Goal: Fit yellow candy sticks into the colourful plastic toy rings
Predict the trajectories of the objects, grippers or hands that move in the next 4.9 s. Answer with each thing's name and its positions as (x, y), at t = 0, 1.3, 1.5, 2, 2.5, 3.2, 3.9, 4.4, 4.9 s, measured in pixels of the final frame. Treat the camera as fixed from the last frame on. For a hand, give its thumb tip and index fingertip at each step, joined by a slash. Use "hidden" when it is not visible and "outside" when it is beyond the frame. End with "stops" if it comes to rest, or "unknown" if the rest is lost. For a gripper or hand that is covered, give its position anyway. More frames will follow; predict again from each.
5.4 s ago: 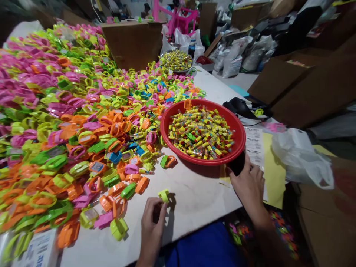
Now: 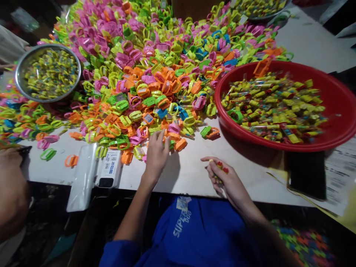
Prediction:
orange plastic toy ring: (180, 145) (180, 145) (180, 145) (180, 145) (195, 142) (212, 150) (209, 147) hidden hidden
yellow plastic toy ring: hidden hidden hidden hidden hidden hidden hidden (190, 130) (203, 141)
small bunch of yellow candy sticks: (220, 168) (241, 176) (241, 172) (230, 162) (226, 171) (252, 184) (233, 164) (200, 147) (231, 171)
left hand: (169, 136)/(170, 130) (210, 168)/(216, 164) (210, 166)/(217, 162) (196, 143)/(200, 129) (199, 146)/(198, 144) (211, 164)/(223, 158) (206, 160)/(219, 150) (186, 135)/(189, 131) (203, 144)/(200, 145)
right hand: (208, 159)/(203, 160) (224, 166)/(212, 164) (224, 163)/(215, 165) (217, 153)/(209, 153) (211, 160)/(202, 158) (230, 167)/(219, 155) (216, 152)/(212, 154) (193, 142)/(186, 137) (217, 162)/(215, 161)

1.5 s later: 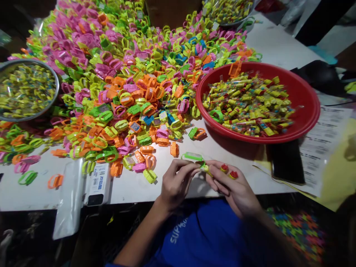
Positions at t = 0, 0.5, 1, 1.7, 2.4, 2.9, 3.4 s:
orange plastic toy ring: (175, 149) (175, 149) (182, 147) (195, 154) (194, 150) hidden hidden
yellow plastic toy ring: hidden hidden hidden hidden hidden (177, 135) (186, 146)
small bunch of yellow candy sticks: (225, 171) (216, 162) (213, 171) (235, 182) (219, 164) (189, 150) (218, 171)
left hand: (196, 169)/(202, 164) (183, 147)/(184, 134) (187, 150)/(185, 148) (196, 168)/(206, 160) (193, 164)/(203, 153) (173, 140)/(176, 135) (186, 149)/(185, 150)
right hand: (208, 165)/(202, 168) (203, 155)/(198, 155) (198, 162)/(191, 161) (213, 168)/(204, 158) (201, 155)/(199, 156) (181, 146)/(175, 141) (204, 163)/(202, 163)

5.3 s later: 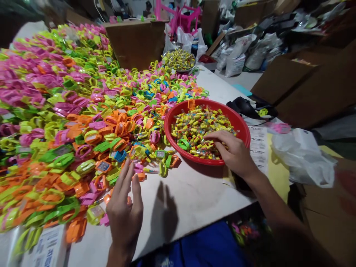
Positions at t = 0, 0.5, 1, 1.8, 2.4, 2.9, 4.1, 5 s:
green plastic toy ring: (184, 144) (183, 142) (194, 108) (208, 181) (178, 196) (175, 203) stops
orange plastic toy ring: (191, 105) (191, 105) (191, 105) (181, 175) (168, 191) (169, 192) stops
right hand: (213, 140)/(202, 140) (187, 149)/(181, 142) (190, 102)/(189, 105) (193, 167)/(194, 185) (188, 194)/(174, 185) (229, 134)/(225, 129) (217, 131)/(216, 125) (224, 117)/(227, 119)

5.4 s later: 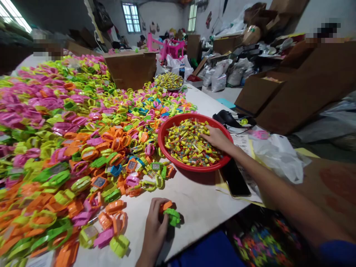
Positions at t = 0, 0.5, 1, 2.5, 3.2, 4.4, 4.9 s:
orange plastic toy ring: (167, 206) (167, 205) (166, 205) (164, 204) (157, 207) stops
large bunch of yellow candy sticks: hidden hidden hidden hidden (186, 166) (180, 187) (174, 195)
left hand: (167, 211)/(169, 202) (167, 211)/(170, 202) (168, 210)/(171, 203) (164, 210)/(168, 201) (177, 200)/(172, 188) (163, 197)/(163, 196) (159, 199)/(160, 193)
right hand: (200, 135)/(202, 132) (199, 133)/(203, 137) (194, 140)/(189, 132) (180, 154)/(182, 144) (186, 153)/(178, 160) (171, 182)/(170, 189) (164, 198)/(166, 204)

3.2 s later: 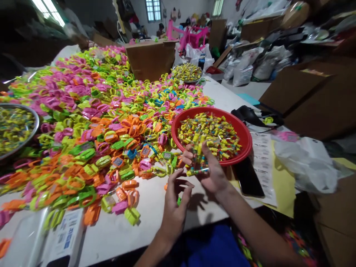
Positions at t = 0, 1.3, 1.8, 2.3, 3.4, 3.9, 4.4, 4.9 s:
large bunch of yellow candy sticks: (199, 156) (189, 175) (183, 182) (187, 199) (180, 189) (181, 193) (185, 190) (197, 182)
left hand: (186, 186)/(182, 175) (173, 182)/(172, 182) (169, 182)/(170, 177) (185, 195)/(187, 173) (181, 203)/(178, 173) (186, 210)/(181, 173) (190, 218)/(182, 174) (191, 205)/(182, 180)
right hand: (200, 142)/(191, 149) (181, 170)/(180, 177) (174, 183)/(175, 189) unknown

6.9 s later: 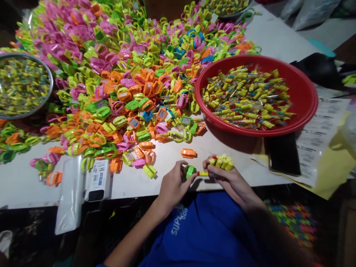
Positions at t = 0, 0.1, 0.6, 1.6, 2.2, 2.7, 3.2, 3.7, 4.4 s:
green plastic toy ring: (190, 172) (192, 172) (185, 162) (184, 164) (185, 166) (181, 157) (188, 150) (193, 153) (191, 158)
large bunch of yellow candy sticks: (221, 163) (222, 164) (202, 208) (199, 206) (200, 208) (226, 214) (234, 164) (234, 166) (223, 167)
left hand: (197, 176)/(190, 169) (197, 172)/(192, 171) (185, 167)/(184, 170) (186, 171)/(188, 172) (187, 171)/(188, 172) (181, 164)/(183, 164) (194, 162)/(198, 158) (196, 167)/(202, 163) (191, 174)/(198, 167)
right hand: (207, 165)/(207, 163) (205, 164)/(207, 164) (203, 212)/(193, 200) (211, 213)/(195, 193) (209, 214)/(193, 199) (220, 208)/(218, 202) (211, 166)/(218, 154) (209, 167)/(218, 155) (203, 171)/(209, 160)

